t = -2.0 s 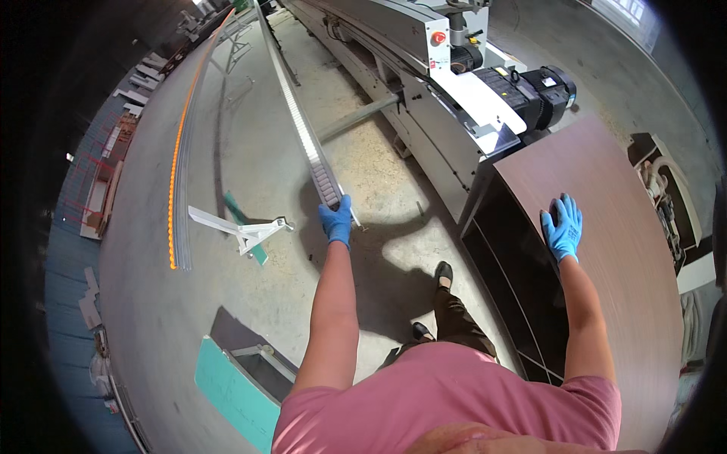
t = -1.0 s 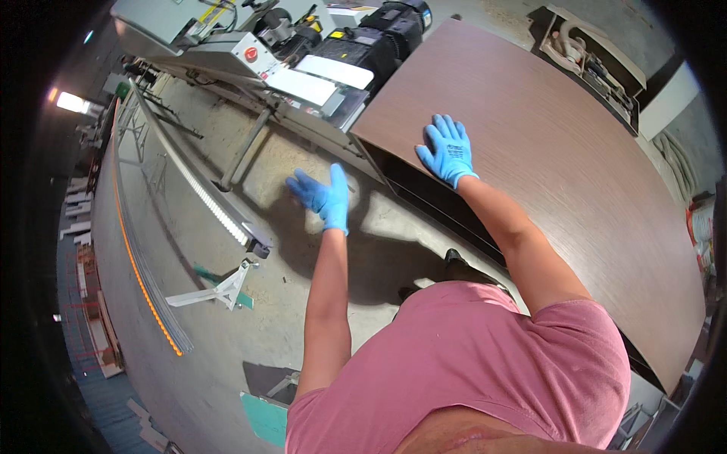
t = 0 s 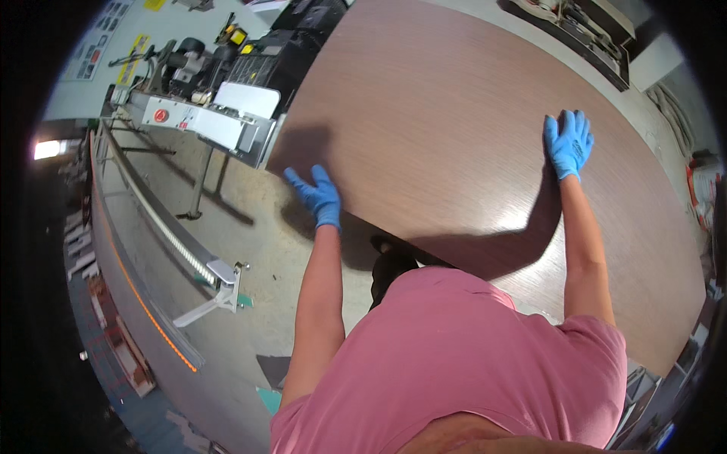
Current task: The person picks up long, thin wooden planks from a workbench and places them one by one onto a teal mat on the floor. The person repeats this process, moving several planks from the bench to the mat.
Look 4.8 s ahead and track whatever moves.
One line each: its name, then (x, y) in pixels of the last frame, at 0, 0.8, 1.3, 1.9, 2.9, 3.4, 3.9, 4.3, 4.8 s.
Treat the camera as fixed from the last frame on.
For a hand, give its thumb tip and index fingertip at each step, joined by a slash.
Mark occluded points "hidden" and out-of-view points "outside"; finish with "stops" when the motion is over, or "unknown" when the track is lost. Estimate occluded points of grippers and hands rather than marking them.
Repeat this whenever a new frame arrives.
right hand: (549, 120)/(565, 115) (536, 44)/(558, 44) (551, 128)/(555, 110) (513, 100)/(526, 84) (519, 99)/(530, 86) (519, 99)/(529, 86) (514, 95)/(526, 84) stops

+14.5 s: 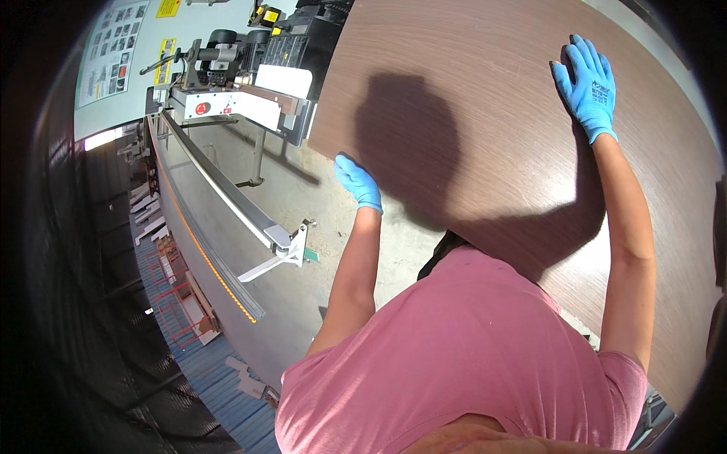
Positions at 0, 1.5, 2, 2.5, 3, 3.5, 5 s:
long thin brown wooden plank: (270, 98) (313, 110) (331, 119) (369, 139) (425, 163) (490, 177) (527, 107)
left hand: (338, 156)/(345, 152) (343, 164)/(348, 156) (351, 165)/(324, 162) (366, 165)/(345, 134) (381, 161)/(375, 121) (469, 188)/(486, 157) (464, 127)/(440, 88)
right hand: (557, 61)/(569, 46) (397, 156)/(391, 134) (461, 187)/(456, 167) (519, 237)/(521, 204) (573, 279)/(583, 250) (614, 280)/(638, 256) (608, 175)/(619, 151)

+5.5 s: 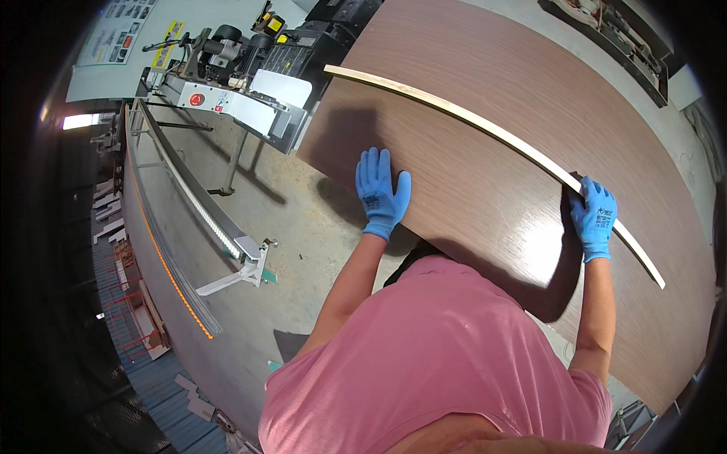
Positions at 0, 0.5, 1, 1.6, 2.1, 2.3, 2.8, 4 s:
long thin brown wooden plank: (509, 138) (507, 159) (517, 151) (522, 136) stops
long thin brown wooden plank: hidden hidden hidden (270, 90) (270, 90) (270, 90) (278, 114) (322, 136)
left hand: (405, 174)/(385, 151) (405, 173)/(386, 149) (459, 127)/(465, 108) (468, 120)/(462, 85) (363, 150)/(335, 136) (378, 165)/(353, 151) (371, 167)/(337, 159) (373, 168)/(356, 147)
right hand: (573, 192)/(582, 183) (562, 211)/(571, 187) (570, 205)/(577, 180) (579, 194)/(586, 174) (508, 177)/(521, 149) (434, 167)/(436, 136) (341, 146)/(341, 126) (431, 206)/(437, 181)

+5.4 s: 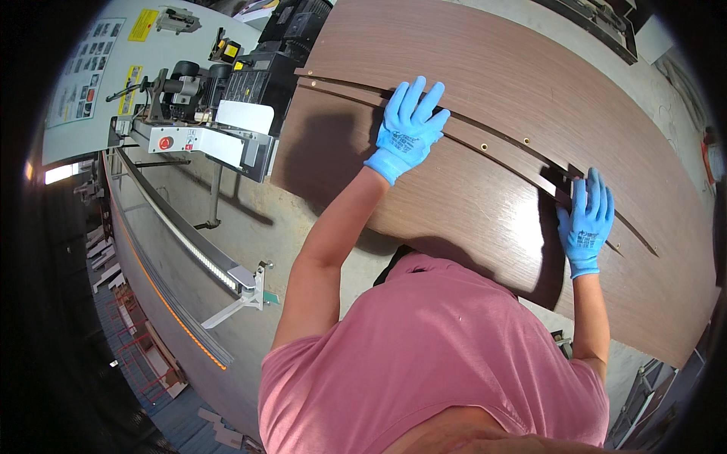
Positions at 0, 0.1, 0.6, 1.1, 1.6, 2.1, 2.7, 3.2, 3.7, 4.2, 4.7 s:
long thin brown wooden plank: (468, 137) (467, 132) (475, 123) (474, 120) (469, 119) (469, 116) (471, 110) (460, 115) stops
long thin brown wooden plank: hidden hidden hidden hidden hidden hidden (197, 155) (197, 155) (220, 165) (237, 166) (252, 176)
left hand: (438, 132)/(446, 114) (435, 128)/(442, 108) (423, 116)/(427, 84) (426, 113)/(432, 85) (418, 110)/(425, 83) (427, 114)/(429, 79) (352, 173)/(325, 161) (349, 173)/(317, 166) (350, 219)/(322, 211) (340, 219)/(315, 209) (336, 203)/(316, 190)
right hand: (565, 203)/(579, 177) (562, 197)/(580, 166) (561, 183)/(571, 159) (563, 182)/(575, 156) (553, 174)/(566, 156) (563, 179)/(574, 153) (567, 177)/(579, 151) (420, 169)/(419, 131) (306, 172)/(297, 143) (324, 175)/(325, 148) (376, 198)/(376, 168)

